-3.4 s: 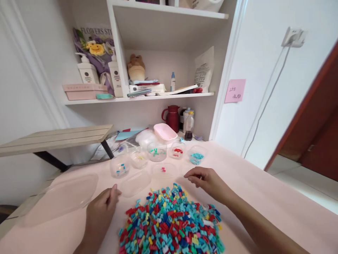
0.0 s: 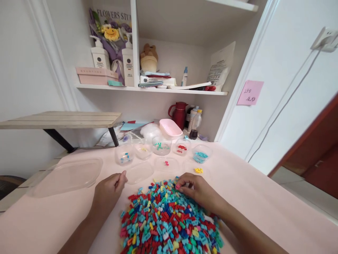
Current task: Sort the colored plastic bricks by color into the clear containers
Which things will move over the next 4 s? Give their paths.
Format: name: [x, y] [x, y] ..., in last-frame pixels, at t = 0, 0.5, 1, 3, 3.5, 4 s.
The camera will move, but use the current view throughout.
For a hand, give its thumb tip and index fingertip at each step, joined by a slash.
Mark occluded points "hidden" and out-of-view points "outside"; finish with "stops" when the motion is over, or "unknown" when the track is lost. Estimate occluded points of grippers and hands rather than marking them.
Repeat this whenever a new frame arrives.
small pink plastic brick: [178, 186] [176, 163] [169, 163] stops
right hand: [181, 190]/[177, 190] [180, 166]/[177, 167] [174, 158]/[171, 158] [198, 171]/[194, 174] [196, 177]/[191, 182] [195, 177]/[187, 174]

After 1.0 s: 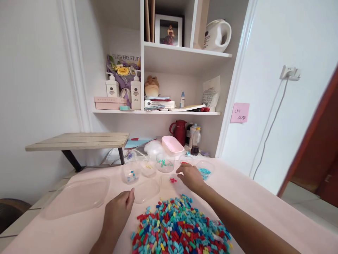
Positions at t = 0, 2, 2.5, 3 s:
right hand: [180, 174]/[177, 174] [204, 187]/[200, 191] [202, 192]/[198, 198] [202, 194]/[194, 191]

